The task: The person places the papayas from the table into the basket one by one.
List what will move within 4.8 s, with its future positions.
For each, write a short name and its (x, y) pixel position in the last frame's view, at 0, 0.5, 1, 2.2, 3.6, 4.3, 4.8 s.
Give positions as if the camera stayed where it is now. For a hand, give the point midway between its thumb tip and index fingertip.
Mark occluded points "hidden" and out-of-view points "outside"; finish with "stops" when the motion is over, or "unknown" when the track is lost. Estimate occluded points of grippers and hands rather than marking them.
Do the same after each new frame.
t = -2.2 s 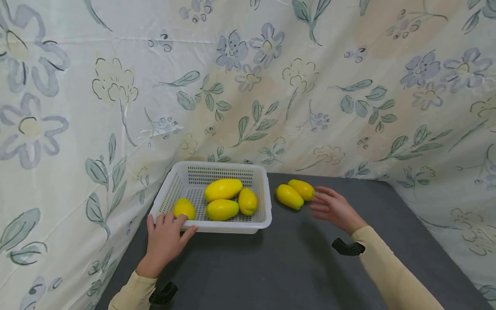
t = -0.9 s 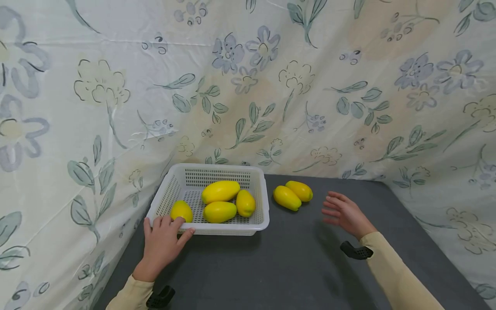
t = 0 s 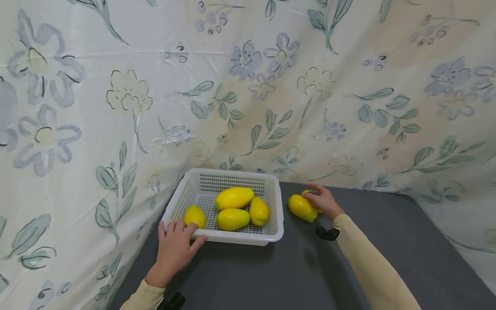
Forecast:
yellow papaya: (302, 208) (295, 209) (292, 214) (308, 195) (271, 203) (250, 226) (250, 226)
right hand: (307, 190) (298, 201) (294, 206) (313, 184) (275, 192) (275, 195) (279, 197)

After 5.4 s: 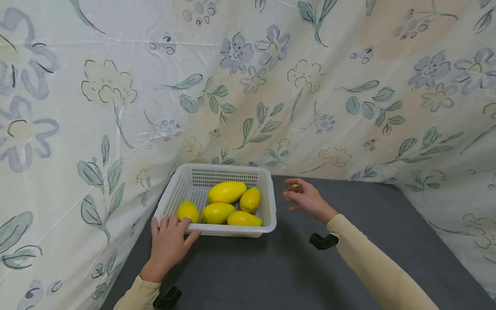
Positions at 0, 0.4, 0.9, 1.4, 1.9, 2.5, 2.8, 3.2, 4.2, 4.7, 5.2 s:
yellow papaya: (304, 192) (304, 192) (304, 192) (304, 192) (304, 192) (304, 192) (304, 192) (304, 190) (299, 192) (301, 180) (307, 171)
right hand: (286, 188) (315, 190) (330, 192) (332, 194) (332, 187) (322, 174) (316, 172) (309, 183) (305, 188) (309, 174) (315, 165)

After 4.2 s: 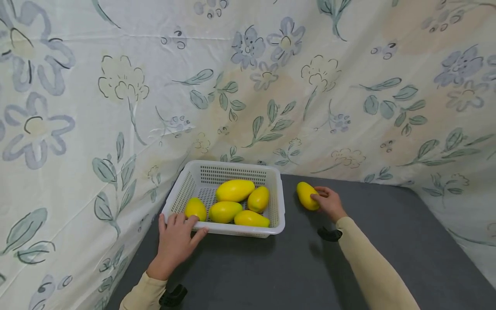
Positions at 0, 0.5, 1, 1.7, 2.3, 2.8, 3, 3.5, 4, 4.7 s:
yellow papaya: (308, 196) (311, 183) (317, 174) (301, 172) (269, 180) (266, 190) (260, 216) stops
right hand: (315, 191) (320, 177) (327, 169) (310, 167) (277, 175) (278, 179) (280, 179) (284, 179) (299, 180) (346, 203)

